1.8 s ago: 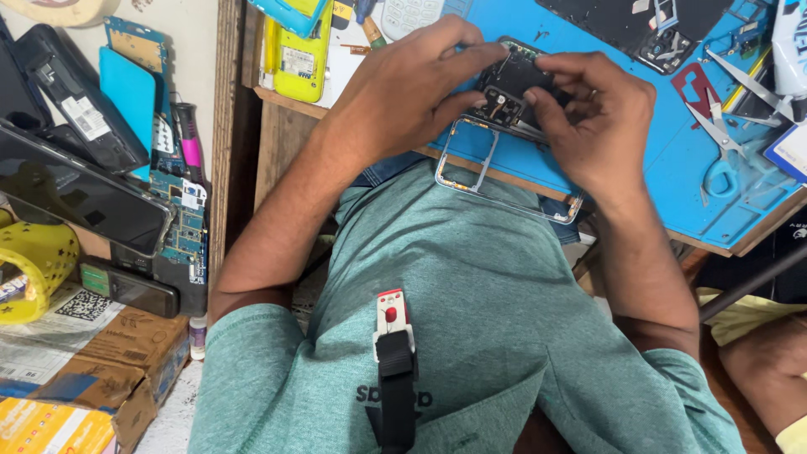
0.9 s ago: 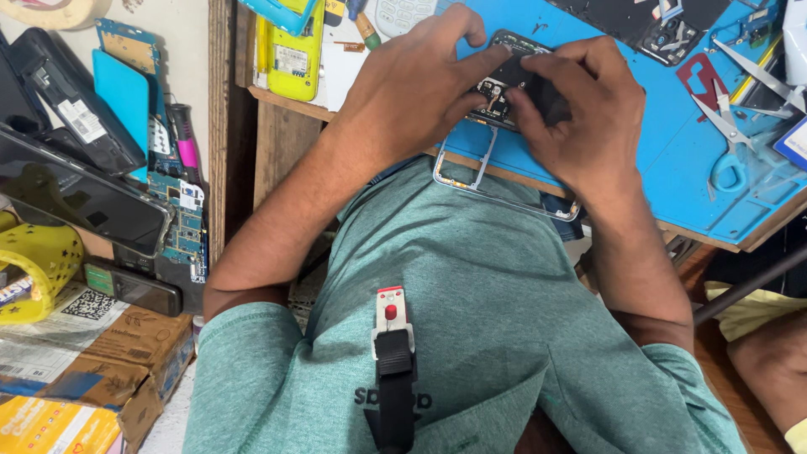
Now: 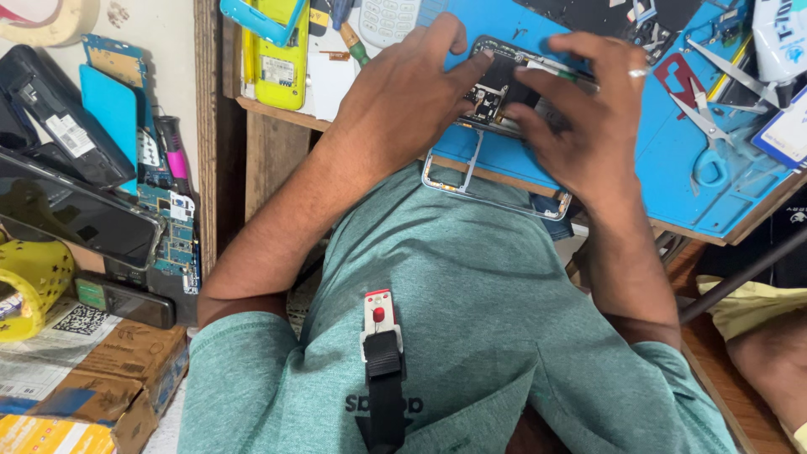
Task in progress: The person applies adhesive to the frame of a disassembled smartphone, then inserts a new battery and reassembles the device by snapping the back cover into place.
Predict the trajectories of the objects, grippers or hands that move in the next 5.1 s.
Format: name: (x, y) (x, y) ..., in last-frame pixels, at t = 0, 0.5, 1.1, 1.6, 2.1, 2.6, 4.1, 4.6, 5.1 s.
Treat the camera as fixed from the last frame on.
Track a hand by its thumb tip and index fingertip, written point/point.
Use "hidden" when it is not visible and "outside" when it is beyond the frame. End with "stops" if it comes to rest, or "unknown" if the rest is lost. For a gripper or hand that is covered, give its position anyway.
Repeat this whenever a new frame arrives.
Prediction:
opened smartphone with black screen: (523, 91) (542, 93) (546, 101) (546, 93) (542, 95) (542, 96) (546, 125) (588, 52) (579, 82)
light blue phone frame: (497, 170) (498, 170) (553, 98) (545, 90) (541, 95) (540, 96) (544, 126) (593, 50) (585, 83)
left hand: (471, 109)/(486, 55) (465, 108)/(484, 55) (448, 81)/(487, 41) (462, 99)/(480, 23) (463, 105)/(483, 48) (465, 124)/(479, 60) (459, 160)/(482, 59) (582, 138)/outside (577, 119)/outside
right hand: (519, 112)/(528, 82) (567, 201)/(565, 189) (609, 127)/(642, 93) (603, 122)/(630, 79) (556, 166)/(621, 75) (560, 167)/(622, 76) (559, 172)/(612, 115) (598, 155)/(625, 103) (576, 234)/(685, 48)

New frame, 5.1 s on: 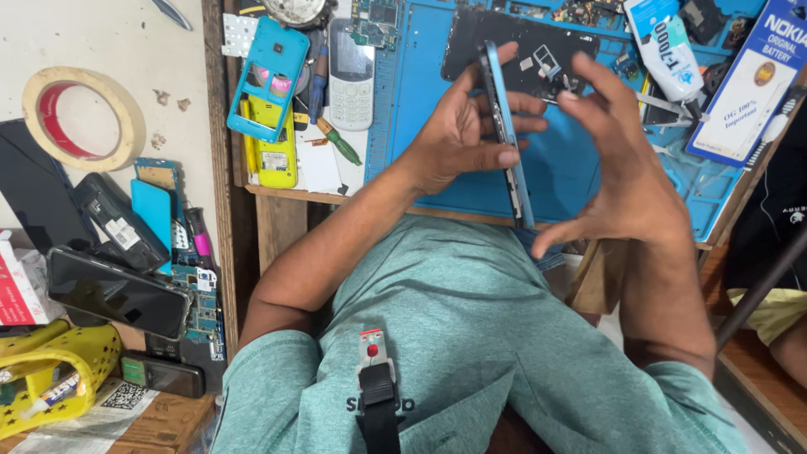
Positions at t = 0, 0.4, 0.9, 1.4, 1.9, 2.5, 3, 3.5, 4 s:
opened smartphone with black screen: (504, 134) (508, 149) (513, 149) (511, 147) (499, 190) (516, 173) (514, 54) (497, 57) (506, 81)
light blue phone frame: (509, 134) (514, 149) (524, 150) (520, 147) (499, 190) (514, 172) (511, 51) (495, 55) (505, 77)
left hand: (512, 161)/(509, 48) (507, 187)/(512, 61) (514, 181)/(514, 60) (517, 181)/(514, 54) (494, 201)/(498, 108) (514, 181)/(522, 89) (512, 52)/outside (501, 63)/outside (539, 101)/(463, 8)
right hand: (540, 256)/(565, 99) (518, 263)/(544, 85) (514, 258)/(544, 71) (515, 259)/(538, 77) (504, 286)/(517, 109) (507, 270)/(543, 98) (562, 149)/(588, 125) (558, 135)/(577, 129) (525, 123)/(560, 108)

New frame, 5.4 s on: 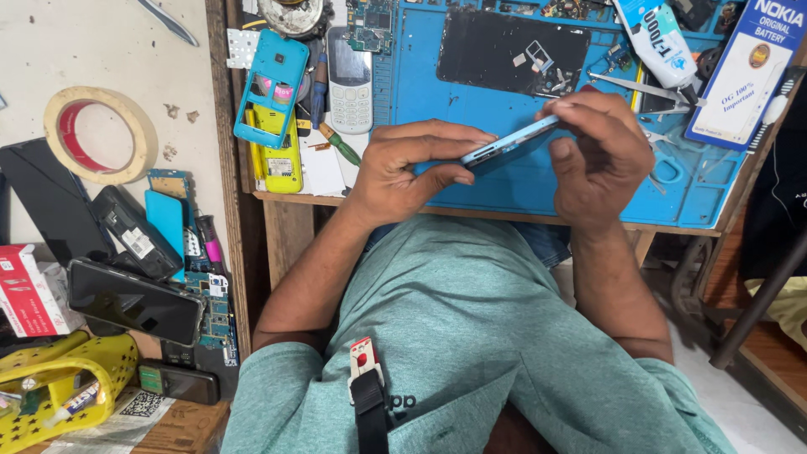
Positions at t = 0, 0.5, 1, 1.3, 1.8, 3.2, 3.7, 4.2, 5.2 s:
opened smartphone with black screen: (511, 140) (528, 158) (530, 153) (474, 146) (457, 147) (450, 132) (439, 122) (434, 120) (534, 166)
light blue phone frame: (511, 140) (528, 158) (530, 153) (472, 138) (457, 140) (451, 125) (440, 116) (434, 113) (534, 166)
left hand: (471, 178)/(479, 152) (486, 181)/(497, 161) (483, 176)/(496, 157) (427, 157)/(429, 142) (428, 161)/(428, 113) (425, 112)/(412, 86) (402, 98)/(391, 74) (388, 90)/(378, 71) (539, 183)/(561, 61)
right hand: (554, 142)/(560, 110) (571, 142)/(573, 127) (563, 163)/(573, 122) (500, 148)/(512, 124) (485, 148)/(494, 134) (504, 157)/(513, 154) (529, 157)/(524, 151) (514, 164)/(522, 151) (493, 184)/(524, 146)

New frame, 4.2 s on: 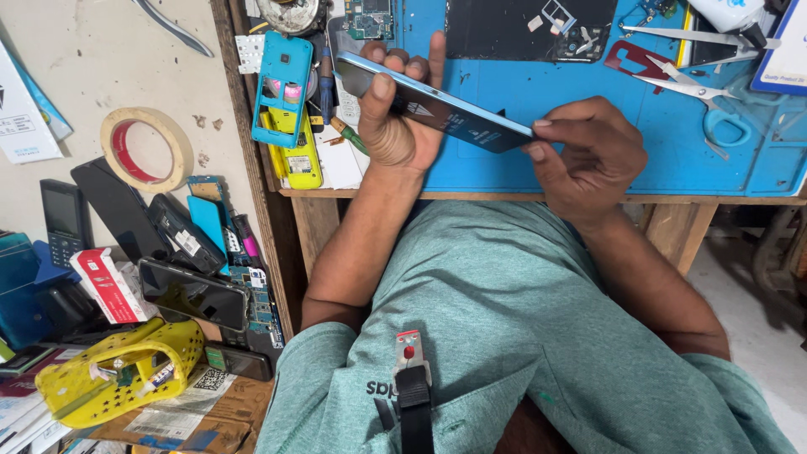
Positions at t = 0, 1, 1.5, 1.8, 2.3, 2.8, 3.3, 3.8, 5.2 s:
opened smartphone with black screen: (438, 106) (543, 150) (576, 129) (575, 133) (575, 138) (560, 139) (526, 133) (508, 136) (576, 125)
light blue phone frame: (438, 98) (543, 150) (581, 122) (575, 132) (575, 138) (560, 140) (526, 131) (508, 137) (576, 128)
left hand: (385, 81)/(376, 61) (558, 166)/(558, 27) (541, 141)/(552, 104) (534, 144)/(536, 125) (535, 145)/(536, 138) (543, 148)/(543, 136) (456, 140)/(464, 121) (473, 137)/(477, 127) (529, 151)/(540, 119)
right hand: (531, 144)/(541, 129) (499, 174)/(530, 129) (655, 131)/(653, 115) (630, 137)/(636, 119) (611, 142)/(619, 128) (579, 140)/(584, 133) (605, 131)/(597, 127) (541, 148)/(542, 136) (636, 141)/(638, 108)

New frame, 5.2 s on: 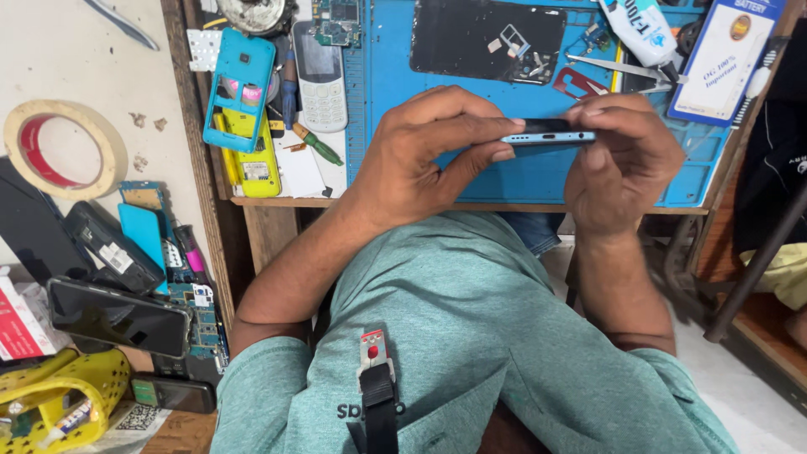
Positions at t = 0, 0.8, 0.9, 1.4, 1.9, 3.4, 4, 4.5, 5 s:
opened smartphone with black screen: (546, 134) (550, 137) (555, 138) (552, 185) (521, 139) (462, 100) (456, 100) (474, 113) (461, 104)
light blue phone frame: (546, 136) (551, 133) (555, 133) (552, 185) (521, 139) (462, 100) (456, 100) (474, 113) (461, 104)
left hand: (506, 156)/(518, 125) (515, 147)/(527, 125) (513, 150)/(527, 123) (495, 224)/(536, 156) (489, 180)/(520, 97) (505, 147)/(478, 46) (392, 61)/(496, 48) (437, 82)/(500, 89) (410, 68)/(498, 60)
right hand: (595, 150)/(595, 121) (561, 133)/(570, 120) (580, 152)/(581, 119) (639, 187)/(635, 167) (573, 146)/(613, 73) (535, 137)/(537, 112) (552, 116)/(544, 109) (459, 110)/(470, 105) (637, 119)/(620, 104)

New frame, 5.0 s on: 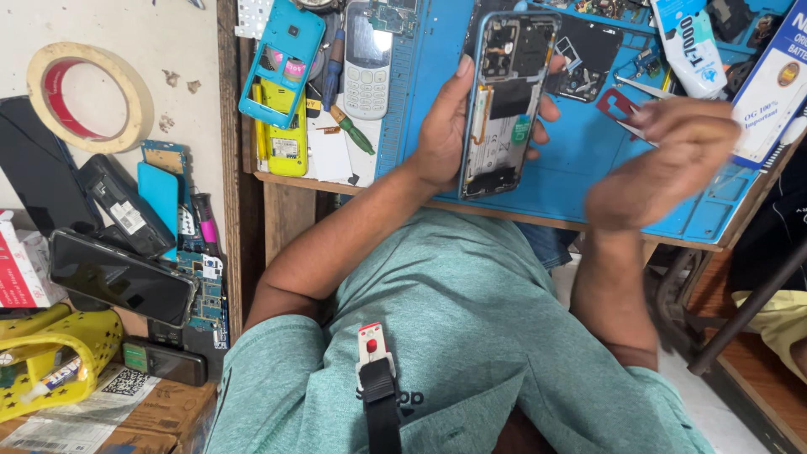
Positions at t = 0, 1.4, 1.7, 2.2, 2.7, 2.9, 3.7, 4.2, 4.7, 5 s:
opened smartphone with black screen: (507, 105) (570, 88) (571, 107) (560, 115) (564, 114) (559, 118) (556, 119) (560, 121) (550, 132) (559, 125)
light blue phone frame: (507, 105) (570, 88) (568, 107) (557, 115) (561, 114) (557, 118) (553, 119) (556, 120) (546, 132) (556, 125)
left hand: (463, 60)/(549, 66) (531, 102)/(521, 28) (543, 111)/(538, 51) (535, 74)/(535, 55) (524, 170)/(521, 32) (523, 138)/(527, 24) (526, 156)/(529, 22) (531, 196)/(525, 35) (541, 105)/(528, 36) (534, 211)/(525, 38)
right hand: (685, 142)/(664, 126) (585, 145)/(594, 120) (598, 162)/(598, 114) (557, 141)/(562, 94) (563, 143)/(589, 75) (550, 147)/(591, 84) (553, 144)/(597, 70) (560, 145)/(597, 67) (553, 154)/(577, 71) (562, 149)/(589, 74)

